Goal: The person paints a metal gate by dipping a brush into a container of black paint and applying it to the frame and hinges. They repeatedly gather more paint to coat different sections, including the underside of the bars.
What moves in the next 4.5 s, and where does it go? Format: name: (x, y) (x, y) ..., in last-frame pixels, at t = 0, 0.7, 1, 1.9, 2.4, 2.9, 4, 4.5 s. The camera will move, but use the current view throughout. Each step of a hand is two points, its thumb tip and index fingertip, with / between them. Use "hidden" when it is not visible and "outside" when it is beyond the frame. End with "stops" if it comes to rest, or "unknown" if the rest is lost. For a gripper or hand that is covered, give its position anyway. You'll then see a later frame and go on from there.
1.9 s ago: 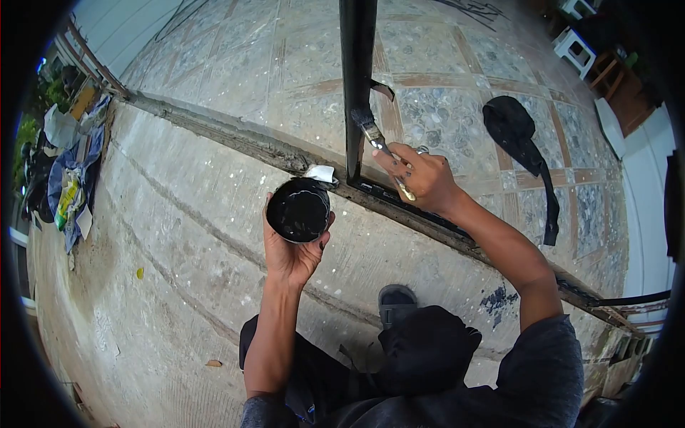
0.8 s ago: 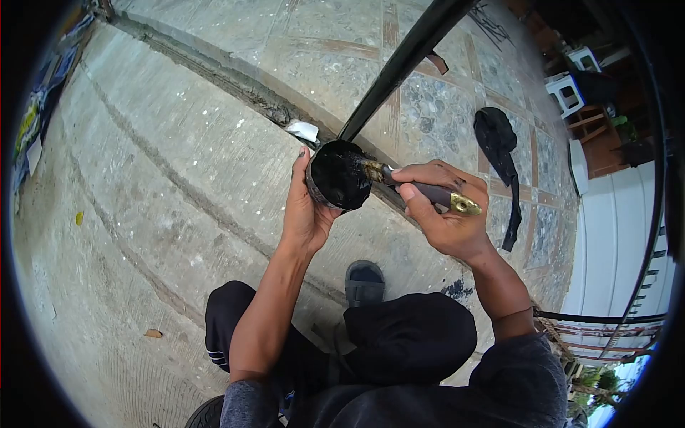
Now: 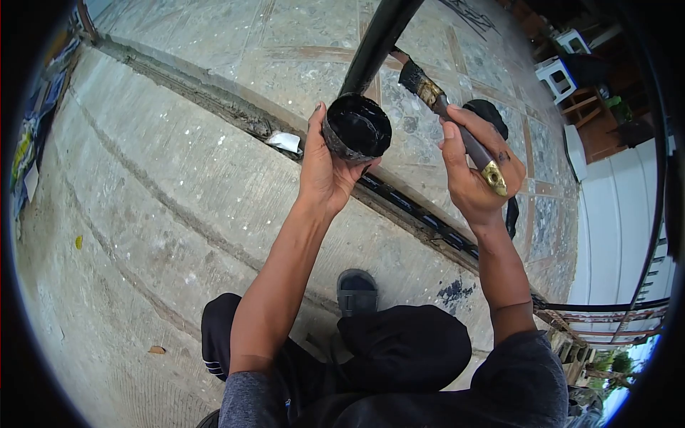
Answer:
small round black paint container: (356, 129) (335, 163) (381, 122) (402, 101) (403, 102) (388, 100) (332, 137) (292, 160)
paintbrush with grey and yellow handle: (452, 123) (417, 95) (426, 80) (421, 89) (456, 70) (461, 51) (455, 122) (400, 115)
left hand: (319, 105)/(358, 112) (302, 141)/(337, 141) (346, 105)/(375, 111) (365, 86)/(395, 89) (364, 86)/(396, 89) (364, 87)/(393, 87) (311, 122)/(340, 121) (279, 150)/(303, 144)
right hand: (443, 128)/(453, 113) (413, 96)/(413, 84) (431, 82)/(432, 71) (418, 96)/(417, 82) (447, 64)/(447, 59) (473, 49)/(467, 51) (457, 124)/(455, 110) (413, 125)/(402, 114)

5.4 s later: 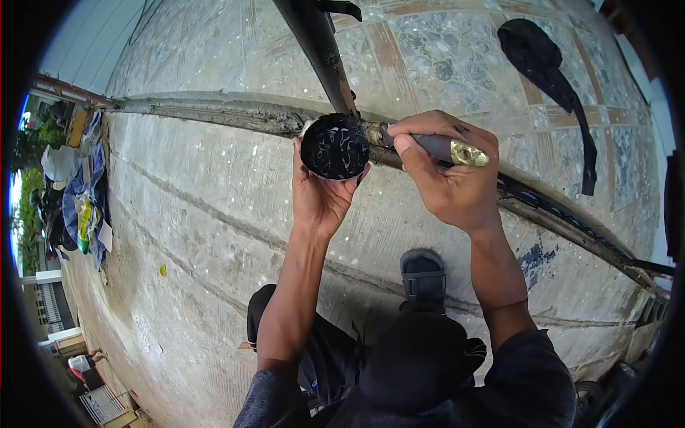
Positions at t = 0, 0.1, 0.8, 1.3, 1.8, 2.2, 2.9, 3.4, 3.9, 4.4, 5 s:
small round black paint container: (335, 148) (339, 146) (339, 117) (307, 144) (303, 145) (312, 139) (304, 163) (289, 182) (294, 199) (305, 180) (332, 164)
paintbrush with grey and yellow handle: (412, 141) (403, 146) (424, 121) (405, 109) (397, 95) (413, 46) (387, 75) (384, 87) outside outside (426, 6)
left hand: (293, 141)/(334, 126) (295, 140)/(337, 124) (309, 113)/(344, 98) (289, 141)/(314, 123) (284, 143)/(309, 124) (293, 133)/(321, 116) (280, 158)/(307, 141) (256, 178)/(291, 160) (260, 193)/(294, 176) (284, 169)/(316, 145) (305, 153)/(340, 131)
right hand: (405, 143)/(402, 137) (393, 146)/(389, 140) (426, 131)/(420, 110) (400, 108)/(394, 95) (408, 92)/(395, 80) (421, 50)/(407, 38) (388, 94)/(385, 69) (375, 99)/(366, 65) outside outside (420, 0)/outside

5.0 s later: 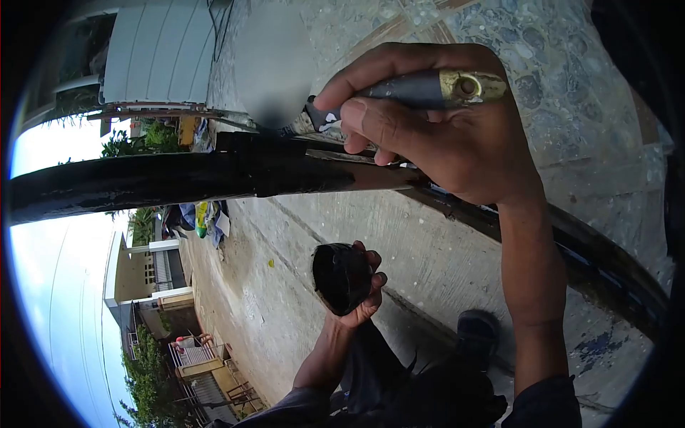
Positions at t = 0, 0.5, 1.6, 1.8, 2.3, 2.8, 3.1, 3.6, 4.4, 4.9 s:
small round black paint container: (341, 278) hidden (312, 310) (315, 295) (340, 277) (336, 272) (353, 251) (359, 253) (352, 269) (347, 278)
paintbrush with grey and yellow handle: (375, 102) (206, 53) (277, 305) (379, 276) (319, 343) (328, 325) (376, 308) (402, 215) (402, 234) (381, 211)
right hand: (349, 102)/(324, 98) (193, 122)/(238, 113) (280, 310)/(267, 296) (373, 269)/(365, 257) (317, 339)/(312, 332) (332, 336)/(329, 324) (389, 326)/(385, 305) (416, 232)/(418, 202) (412, 259)/(415, 224) (408, 240)/(403, 206)

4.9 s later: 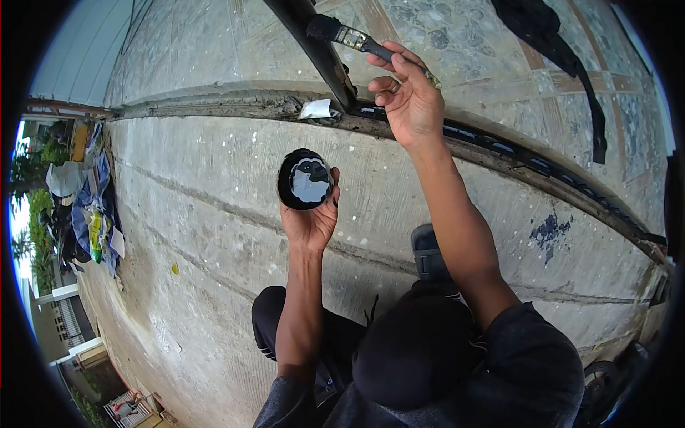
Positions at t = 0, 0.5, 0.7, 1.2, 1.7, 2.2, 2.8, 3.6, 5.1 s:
small round black paint container: (305, 180) (338, 150) (355, 144) (359, 127) (350, 121) (326, 155) (320, 171) (324, 161) (331, 165)
paintbrush with grey and yellow handle: (374, 49) (413, 77) (412, 119) (428, 132) (404, 75) (390, 84) (387, 83) (379, 0) (383, 46)
left hand: (285, 179)/(307, 160) (308, 147)/(338, 131) (321, 139)/(352, 126) (331, 123)/(359, 110) (330, 118)/(353, 103) (312, 151)/(330, 135) (305, 169)/(324, 151) (308, 157)/(328, 139) (316, 161)/(335, 143)
right hand: (402, 62)/(388, 49) (412, 78)/(404, 74) (407, 123)/(401, 120) (426, 141)/(420, 128) (416, 83)/(404, 71) (398, 90)/(391, 77) (383, 79)/(379, 76) (378, 9)/(372, 12) (388, 50)/(377, 45)

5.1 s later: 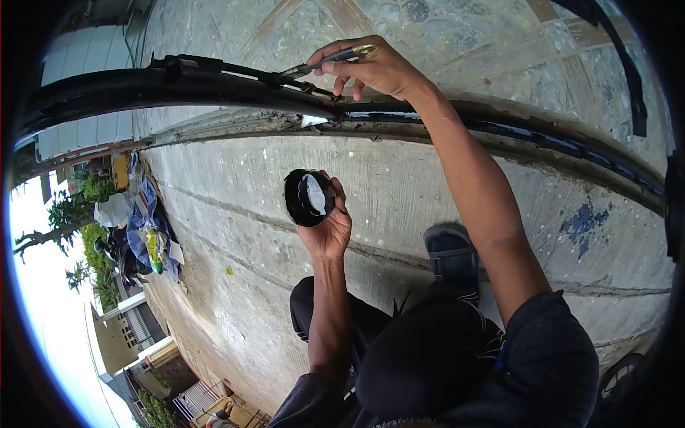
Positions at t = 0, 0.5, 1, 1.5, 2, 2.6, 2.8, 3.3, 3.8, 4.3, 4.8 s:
small round black paint container: (309, 198) (309, 201) (307, 205) (305, 197) (307, 195) (299, 219) (296, 226) (307, 208) (317, 184) (323, 171) (324, 165)
paintbrush with grey and yellow handle: (319, 64) (271, 45) (288, 21) (279, 7) (273, 22) (301, 64) (357, 52) (350, 79) (340, 71) (360, 71) (333, 78)
left hand: (294, 197)/(310, 175) (293, 200)/(309, 177) (292, 204)/(307, 182) (289, 195)/(304, 172) (290, 195)/(307, 171) (282, 219)/(296, 197) (281, 226)/(295, 205) (293, 208)/(306, 188) (303, 184)/(318, 165) (310, 169)/(326, 152) (310, 161)/(328, 144)
right hand: (324, 69)/(313, 65) (268, 57)/(260, 57) (294, 24)/(282, 22) outside/(267, 2) (278, 12)/(268, 13) (311, 57)/(298, 43) (350, 50)/(348, 48) (340, 77)/(351, 81) (338, 71)/(349, 76) (354, 71)/(362, 79) (342, 83)/(336, 83)

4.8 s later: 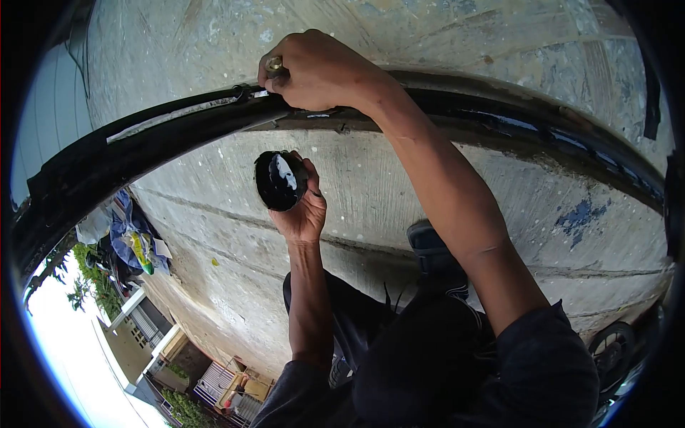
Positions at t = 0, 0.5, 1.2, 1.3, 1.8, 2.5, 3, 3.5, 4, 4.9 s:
small round black paint container: (280, 181) (279, 188) (284, 189) (284, 191) (280, 203) (275, 220) (280, 225) (280, 220) (278, 224) (274, 224)
paintbrush with grey and yellow handle: (271, 75) (275, 73) (211, 61) (193, 75) (170, 55) (242, 76) (280, 74) (243, 82) (249, 76) (308, 50)
right hand: (284, 81)/(277, 81) (272, 87)/(265, 84) (204, 89)/(205, 86) (195, 102)/(202, 95) (174, 41)/(173, 48) (252, 72)/(242, 68) (280, 85)/(274, 81) (239, 94)/(241, 96) (254, 70)/(258, 73) (299, 63)/(294, 61)

